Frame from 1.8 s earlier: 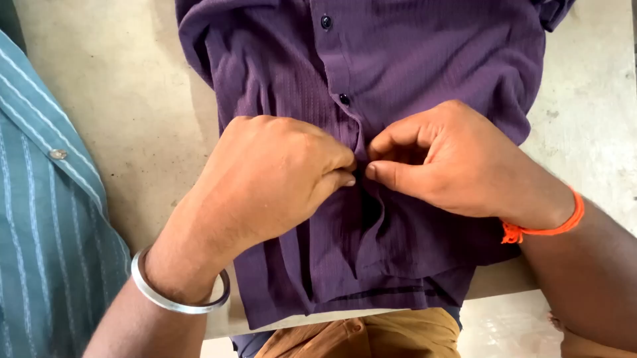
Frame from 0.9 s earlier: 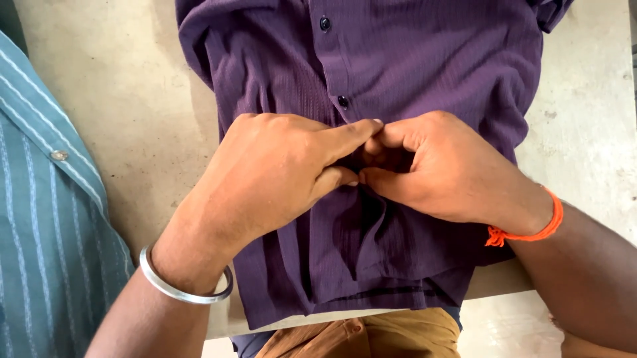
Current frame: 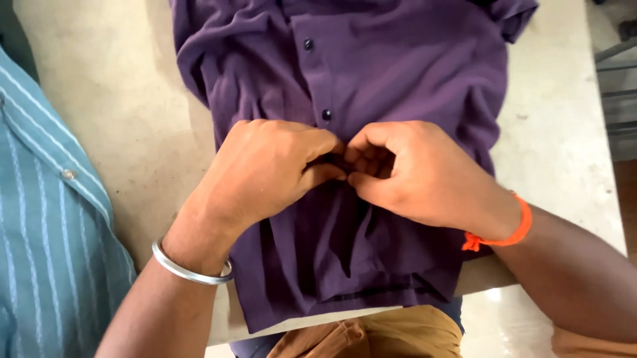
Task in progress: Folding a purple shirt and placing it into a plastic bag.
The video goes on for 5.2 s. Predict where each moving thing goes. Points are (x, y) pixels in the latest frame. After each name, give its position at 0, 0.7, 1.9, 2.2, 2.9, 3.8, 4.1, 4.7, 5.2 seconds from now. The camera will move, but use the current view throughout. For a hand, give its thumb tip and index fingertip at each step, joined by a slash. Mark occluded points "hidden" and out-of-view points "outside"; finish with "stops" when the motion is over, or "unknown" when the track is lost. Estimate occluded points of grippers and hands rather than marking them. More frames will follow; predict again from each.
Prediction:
purple shirt: (348, 104) (338, 97) (336, 98) (335, 94) (335, 92) (333, 101) stops
left hand: (339, 170)/(324, 158) (327, 158)/(329, 144) (329, 152)/(323, 144) (328, 150)/(325, 139) (332, 147)/(329, 136) (324, 160)/(330, 157) (319, 170)/(328, 164) (322, 178)/(311, 144) (329, 171)/(317, 152)
right hand: (355, 181)/(349, 166) (345, 169)/(344, 153) (345, 156)/(351, 143) (343, 161)/(360, 159) (357, 143)/(351, 126) (349, 149)/(345, 146) (348, 153)/(347, 148) (351, 147)/(350, 142) (346, 155)/(355, 140)

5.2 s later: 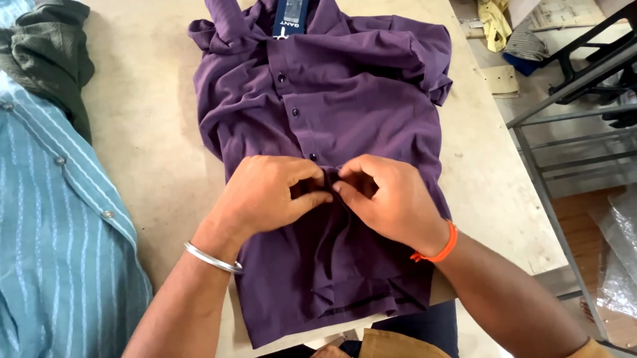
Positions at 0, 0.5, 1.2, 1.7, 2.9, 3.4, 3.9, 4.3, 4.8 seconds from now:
purple shirt: (326, 149) (329, 149) (326, 152) (322, 148) (325, 209) (332, 219) (336, 222) (335, 219) (334, 256)
left hand: (325, 199)/(315, 185) (309, 191)/(296, 181) (320, 203)/(296, 197) (319, 214)/(292, 209) outside unknown
right hand: (337, 187)/(344, 175) (344, 256)/(363, 231) (362, 254)/(370, 241) (367, 225)/(364, 218) outside/(392, 321) outside/(476, 357) outside (430, 302)/(443, 264) (450, 310)/(461, 299)

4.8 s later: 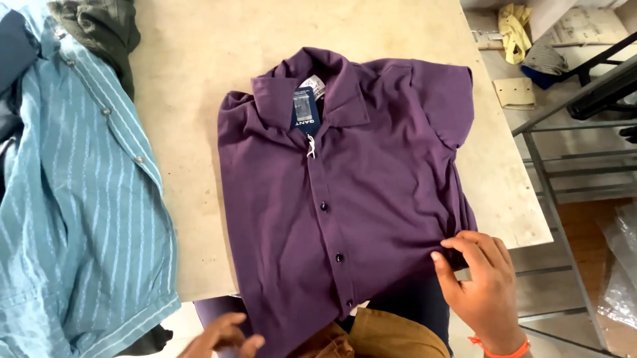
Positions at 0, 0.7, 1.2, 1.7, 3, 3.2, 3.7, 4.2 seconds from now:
purple shirt: (340, 214) (348, 199) (346, 204) (345, 207) (360, 272) (376, 277) (369, 258) (348, 270)
left hand: (257, 332)/(237, 316) (272, 126)/(253, 99) (233, 146)/(233, 120) (241, 122)/(253, 123) (318, 295)/(306, 270) (308, 306)/(295, 281) outside/(417, 254) (235, 265)/(257, 214)
right hand: (436, 252)/(446, 242) (439, 248)/(446, 244) (440, 250)/(446, 246) (442, 272)/(457, 257) (429, 339)/(429, 278) (562, 331)/(547, 280) (411, 280)/(415, 242) (415, 354)/(501, 263)

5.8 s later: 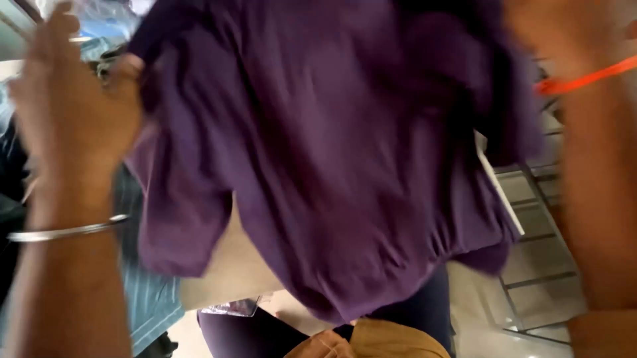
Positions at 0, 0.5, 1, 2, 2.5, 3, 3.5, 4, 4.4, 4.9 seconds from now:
purple shirt: (343, 134) (325, 160) (320, 150) (325, 143) (336, 140) (327, 133) (296, 171) (316, 167) (312, 158) (312, 153)
left hand: (140, 62)/(95, 23) (226, 147)/(198, 116) (231, 147)/(200, 118) (229, 140)/(198, 114) (179, 127)/(156, 111) (130, 152)/(111, 149) unknown

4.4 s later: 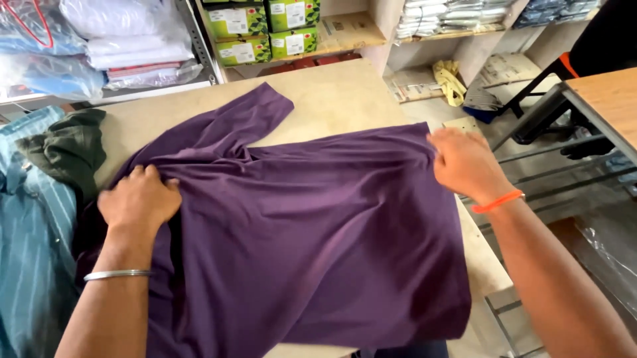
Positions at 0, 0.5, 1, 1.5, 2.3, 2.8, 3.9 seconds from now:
purple shirt: (289, 234) (289, 225) (289, 225) (307, 212) (289, 212) (300, 222) (297, 234)
left hand: (171, 175)/(147, 161) (178, 153)/(155, 133) (179, 154)/(160, 131) (160, 165)/(138, 139) outside outside outside
right hand: (429, 160)/(422, 140) (374, 133)/(379, 105) (385, 135)/(386, 130) (468, 323)/(466, 287) (512, 279)/(507, 276) (551, 281)/(551, 274) (535, 303)/(533, 293)

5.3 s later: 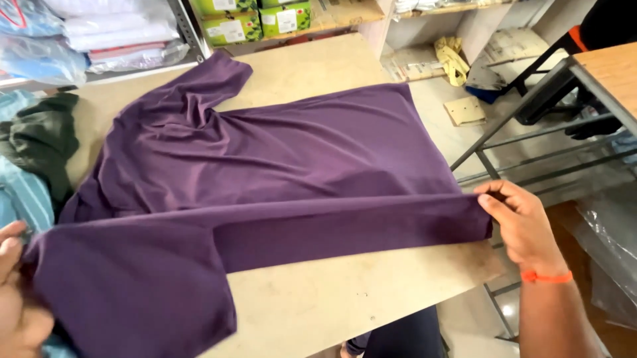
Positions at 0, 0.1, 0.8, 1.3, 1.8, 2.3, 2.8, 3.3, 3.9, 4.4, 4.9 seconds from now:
purple shirt: (274, 189) (280, 190) (278, 204) (281, 204) (278, 196) (284, 200) (290, 233) (287, 235) stops
left hand: (18, 234)/(23, 221) (34, 237)/(39, 226) (34, 276)/(34, 267) (162, 251)/(146, 230) (303, 249)/(291, 202) (311, 259)/(298, 207) (316, 296)/(303, 241) (316, 296)/(304, 242) (318, 302)/(316, 256) (306, 303)/(302, 259) outside/(194, 355)
right hand: (483, 201)/(476, 195) (476, 200)/(469, 193) (463, 185)/(458, 177) (397, 231)/(400, 186) (390, 208)/(390, 168) (407, 206)/(416, 170) (418, 238)/(426, 198) stops

